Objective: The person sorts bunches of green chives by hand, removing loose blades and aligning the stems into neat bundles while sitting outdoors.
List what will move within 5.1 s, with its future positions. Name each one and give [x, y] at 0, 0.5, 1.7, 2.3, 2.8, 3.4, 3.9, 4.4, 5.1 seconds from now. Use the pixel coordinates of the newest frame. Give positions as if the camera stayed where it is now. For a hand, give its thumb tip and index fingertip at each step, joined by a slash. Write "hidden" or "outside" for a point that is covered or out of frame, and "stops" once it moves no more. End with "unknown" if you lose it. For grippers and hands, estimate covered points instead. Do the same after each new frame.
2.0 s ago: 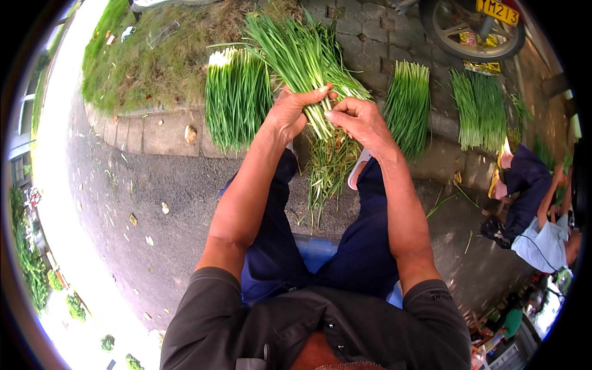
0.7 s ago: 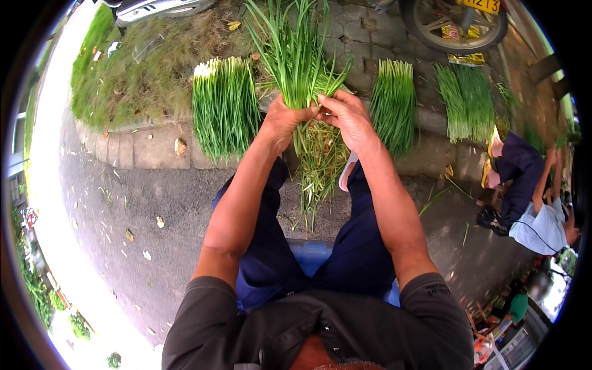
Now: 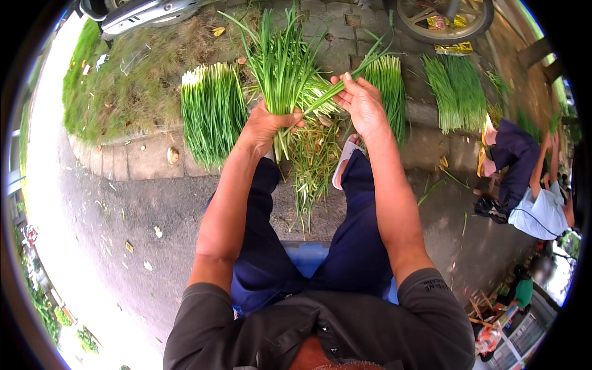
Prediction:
large bunch of green chives: [281, 81] [274, 81] [281, 76] [271, 78] [244, 74] [283, 69] [290, 72] [291, 74] [281, 69]
left hand: [301, 115]/[296, 103] [289, 117]/[285, 104] [302, 111]/[297, 104] [286, 114]/[280, 108] [268, 98]/[265, 93] [308, 104]/[303, 97] [312, 108]/[307, 99] [313, 111]/[307, 100] [306, 109]/[301, 98]
right hand: [347, 74]/[340, 76] [402, 72]/[396, 73] [320, 87]/[319, 92] [407, 69]/[399, 71] [437, 83]/[426, 84] [312, 94]/[311, 99] [432, 117]/[454, 68] unknown

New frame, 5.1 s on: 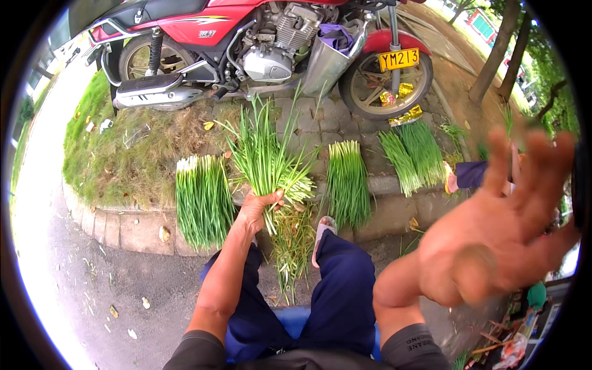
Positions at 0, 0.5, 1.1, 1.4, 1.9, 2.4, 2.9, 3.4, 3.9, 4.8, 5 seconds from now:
large bunch of green chives: [262, 162] [262, 166] [268, 163] [273, 168] [278, 173] [247, 166] [262, 167] [262, 167] [265, 167] [269, 184] [249, 173]
left hand: [281, 193]/[277, 185] [280, 191]/[278, 184] [282, 193]/[280, 187] [282, 197]/[280, 188] [270, 208]/[268, 200] [259, 184]/[261, 183] [274, 185]/[277, 183] [277, 187]/[278, 182] [279, 188]/[279, 182] [282, 205]/[278, 197] [265, 201]/[261, 194]
right hand: [495, 218]/[528, 174] [287, 183]/[287, 187] [291, 182]/[284, 193] [289, 180]/[287, 183] [376, 165]/[368, 168] [338, 166]/[330, 176] [297, 177]/[286, 182] [295, 180]/[292, 174] [293, 181]/[298, 169] [371, 164]/[365, 163] [394, 174]/[390, 171]

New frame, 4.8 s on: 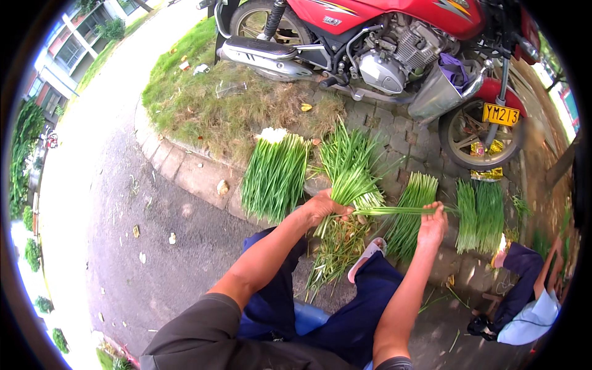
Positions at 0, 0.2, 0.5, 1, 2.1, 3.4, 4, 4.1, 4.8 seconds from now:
large bunch of green chives: [347, 185] [331, 167] [301, 170] [312, 219] [324, 251] [327, 263] [322, 257] [324, 250] [330, 262]
small bunch of chive stalks: hidden hidden hidden hidden [379, 282] [369, 285] [352, 285] [351, 286] [369, 272]
left hand: [351, 210]/[351, 201] [337, 200]/[335, 192] [318, 196]/[316, 194] [332, 246]/[330, 240] [330, 276]/[341, 274] [333, 294]/[341, 284] [334, 290]/[337, 284] [337, 291]/[337, 285] [343, 292]/[345, 287]
right hand: [443, 205]/[438, 202] [458, 223]/[455, 220] [460, 227]/[454, 223] [336, 247]/[331, 253] [372, 286]/[368, 288] [347, 294]/[351, 288] [331, 292]/[337, 287] [333, 292]/[336, 289] [349, 287]/[349, 285]

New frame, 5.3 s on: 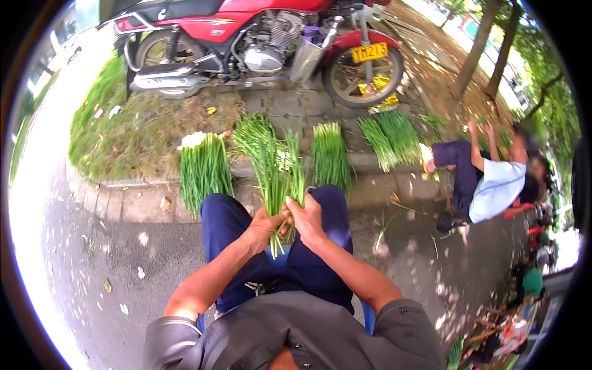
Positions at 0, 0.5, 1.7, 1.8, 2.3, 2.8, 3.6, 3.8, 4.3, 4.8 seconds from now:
large bunch of green chives: [272, 185] [264, 190] [238, 180] [238, 180] [263, 183] [266, 195] [273, 196] [274, 198] [269, 192] [268, 192]
small bunch of chive stalks: [297, 180] [340, 170] [409, 181] [395, 179] [309, 176] [296, 189] [321, 174] [304, 176] [304, 181] [301, 184]
left hand: [288, 212]/[287, 209] [278, 209]/[278, 206] [256, 198]/[256, 194] [256, 195]/[256, 191] [283, 208]/[283, 203] [289, 212]/[288, 205] [295, 215]/[295, 213] [294, 213]/[299, 211] [287, 208]/[290, 206] [287, 211]/[288, 206]
right hand: [288, 198]/[288, 201] [320, 179]/[318, 181] [400, 173]/[397, 175] [385, 170]/[381, 173] [305, 183]/[296, 189] [295, 187]/[287, 198] [322, 179]/[313, 188] [308, 183]/[301, 193] [295, 192]/[296, 193] [292, 198]/[294, 197]

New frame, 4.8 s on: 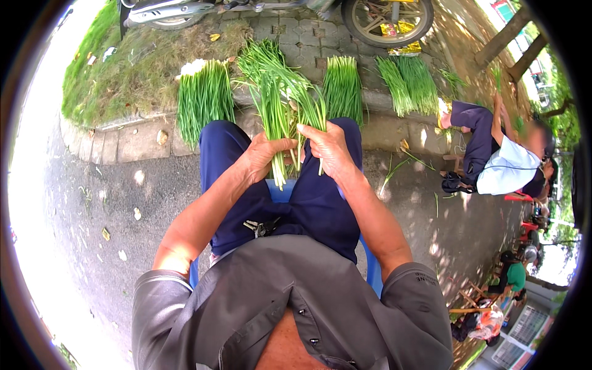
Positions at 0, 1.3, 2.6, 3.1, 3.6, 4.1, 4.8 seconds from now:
large bunch of green chives: [275, 118] [254, 117] [279, 128] [276, 129] [274, 126] [235, 107] [251, 114]
small bunch of chive stalks: [314, 111] [347, 115] [334, 109] [331, 108] [353, 130] [276, 101] [311, 110]
left hand: [296, 141]/[297, 135] [285, 130]/[285, 123] [308, 159]/[306, 149] [299, 156]/[298, 150] [287, 154]/[288, 150] [257, 124]/[258, 120] [273, 142]/[274, 136]
right hand: [303, 126]/[304, 126] [342, 106]/[333, 112] [334, 111]/[321, 117] [326, 113]/[314, 120] [393, 109]/[383, 109] [418, 119]/[409, 121] [287, 120]/[283, 129]

